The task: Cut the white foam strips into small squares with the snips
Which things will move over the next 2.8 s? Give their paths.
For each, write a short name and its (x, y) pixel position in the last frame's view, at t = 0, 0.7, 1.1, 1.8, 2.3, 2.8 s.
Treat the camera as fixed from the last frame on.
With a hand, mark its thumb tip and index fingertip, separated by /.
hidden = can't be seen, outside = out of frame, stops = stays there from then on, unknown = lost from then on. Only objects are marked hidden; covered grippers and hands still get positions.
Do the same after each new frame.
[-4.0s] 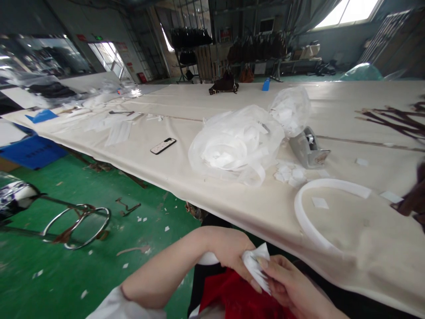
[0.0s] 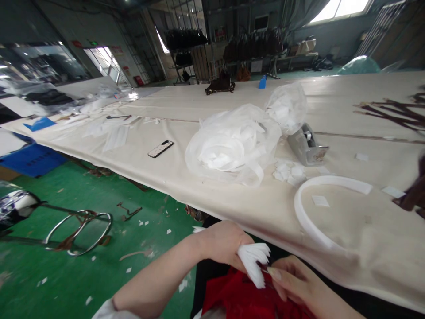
short bundle of white foam strips: (253, 261) (254, 260) (253, 258) (257, 266) (255, 261) (250, 250)
left hand: (254, 282)/(249, 265) (255, 277)/(243, 259) (257, 290)/(251, 268) (256, 298)/(244, 271) (260, 296)/(250, 272) (257, 281)/(257, 255)
right hand: (268, 267)/(283, 297) (261, 263)/(277, 294) (261, 267)/(276, 294) (257, 269)/(266, 299) (261, 265)/(278, 293) (269, 266)/(287, 295)

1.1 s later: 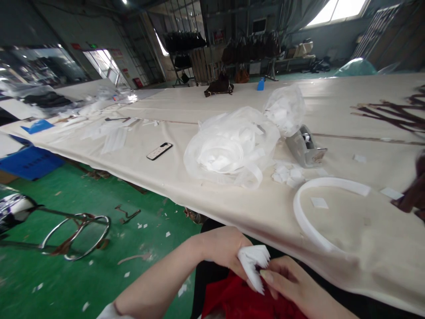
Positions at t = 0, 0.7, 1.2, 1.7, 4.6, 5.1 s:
snips with red cord: (262, 270) hidden hidden (267, 272) hidden outside
short bundle of white foam strips: (252, 263) (256, 270) (255, 264) (249, 253) (243, 138) (244, 140)
left hand: (256, 296)/(251, 273) (256, 304)/(243, 276) (260, 302)/(249, 277) (257, 287)/(257, 260) (244, 146)/(246, 131) (310, 183)/(297, 178)
right hand: (260, 272)/(276, 299) (257, 275)/(266, 305) (260, 270)/(278, 299) (268, 271)/(287, 301) unknown

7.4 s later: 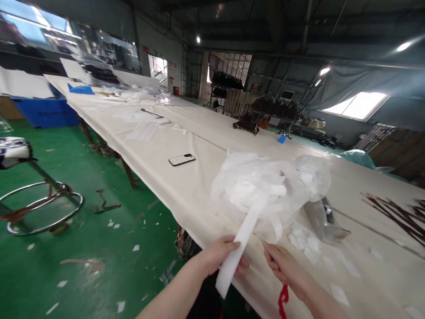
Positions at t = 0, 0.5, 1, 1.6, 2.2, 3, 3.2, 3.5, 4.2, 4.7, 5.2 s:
snips with red cord: (264, 245) (258, 247) (258, 246) (252, 246) (253, 245) (249, 252) (248, 251) (250, 251) (246, 251) (248, 249) (233, 229)
long curved bundle of white foam strips: (242, 239) (241, 236) (241, 235) (239, 235) (226, 230) (234, 241) (233, 250) (234, 250) (232, 245) (232, 244) (214, 227)
left hand: (243, 241)/(244, 246) (247, 232)/(246, 241) (245, 237)/(242, 244) (243, 238)/(239, 245) (228, 235)/(229, 239) (240, 244)/(239, 250) (242, 245)/(244, 256) (239, 243)/(245, 260) (239, 241)/(235, 251) (238, 242)/(236, 249) (226, 227)/(226, 233)
right hand: (262, 239)/(271, 259) (254, 239)/(257, 260) (251, 240)/(254, 260) (247, 241)/(250, 261) (249, 240)/(250, 260) (245, 245)/(247, 266) (245, 242)/(247, 263) (246, 241)/(248, 262) (243, 244)/(247, 264) (244, 241)/(247, 262) (235, 225)/(235, 247)

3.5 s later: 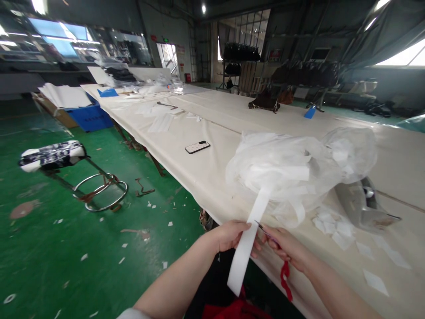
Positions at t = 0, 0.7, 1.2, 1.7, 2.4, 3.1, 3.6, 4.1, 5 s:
snips with red cord: (266, 232) (262, 232) (263, 230) (246, 212) (305, 230) (329, 249) (325, 251) (352, 246) outside
long curved bundle of white foam strips: (251, 230) (249, 225) (249, 225) (234, 210) (274, 232) (304, 254) (287, 253) (304, 247) (335, 245)
left hand: (254, 225)/(260, 240) (254, 222)/(251, 231) (253, 224)/(252, 230) (238, 209)/(239, 215) (293, 225)/(289, 226) (332, 257)/(319, 254) (313, 240)/(305, 252) (302, 243)/(299, 254) (308, 276)/(308, 271)
right hand: (261, 223)/(264, 242) (259, 225)/(263, 244) (259, 223)/(263, 242) (247, 207)/(249, 228) (301, 217)/(298, 240) (325, 240)/(328, 258) (323, 241)/(324, 259) (348, 236)/(348, 253) outside/(417, 271)

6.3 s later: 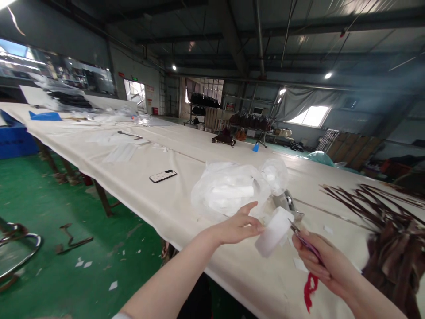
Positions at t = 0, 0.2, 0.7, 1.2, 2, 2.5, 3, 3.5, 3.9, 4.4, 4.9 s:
snips with red cord: (300, 236) (300, 237) (289, 237) (267, 207) (230, 233) (224, 230) (222, 234) (222, 241) (221, 243) (221, 241) (219, 240)
long curved bundle of white foam strips: (275, 231) (270, 232) (257, 252) (255, 199) (221, 232) (213, 233) (210, 236) (211, 240) stops
left hand: (266, 230)/(264, 236) (275, 234)/(272, 234) (280, 232)/(274, 236) (256, 208)/(251, 210) (222, 228)/(223, 241) (214, 229)/(215, 241) (213, 231)/(213, 244) (218, 234)/(218, 245) (217, 236)/(218, 245) (217, 236)/(220, 248) (218, 236)/(215, 252)
right hand: (298, 228)/(297, 248) (296, 228)/(297, 251) (286, 229)/(288, 244) (268, 207)/(265, 219) (230, 228)/(231, 245) (223, 226)/(224, 242) (221, 229)/(223, 245) (219, 235)/(222, 253) stops

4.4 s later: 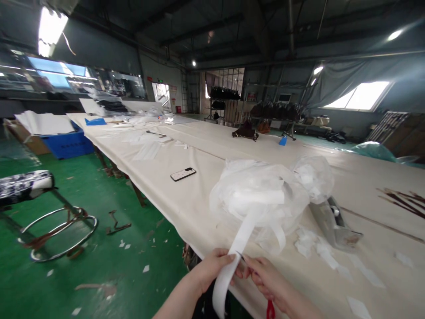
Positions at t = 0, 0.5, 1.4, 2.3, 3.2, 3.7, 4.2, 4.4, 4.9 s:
snips with red cord: (244, 259) (242, 257) (243, 208) (249, 199) (344, 247) (364, 298) (364, 287) (347, 298) (333, 289)
long curved bundle of white foam strips: (233, 257) (232, 257) (225, 216) (203, 224) (268, 274) outside (315, 301) (309, 281) (310, 285)
left hand: (239, 255)/(242, 268) (241, 254)/(236, 272) (242, 207)/(242, 214) (224, 206)/(219, 217) (284, 257)/(282, 241) (328, 298)/outside (328, 301)/(318, 306) (321, 279)/(310, 285) (324, 283)/(317, 284)
right hand: (243, 252)/(246, 276) (241, 251)/(248, 274) (241, 202)/(247, 217) (252, 203)/(249, 204) (327, 244)/(320, 250) (348, 298)/(342, 306) (359, 291)/(345, 289) (351, 292)/(343, 311) (336, 287)/(330, 306)

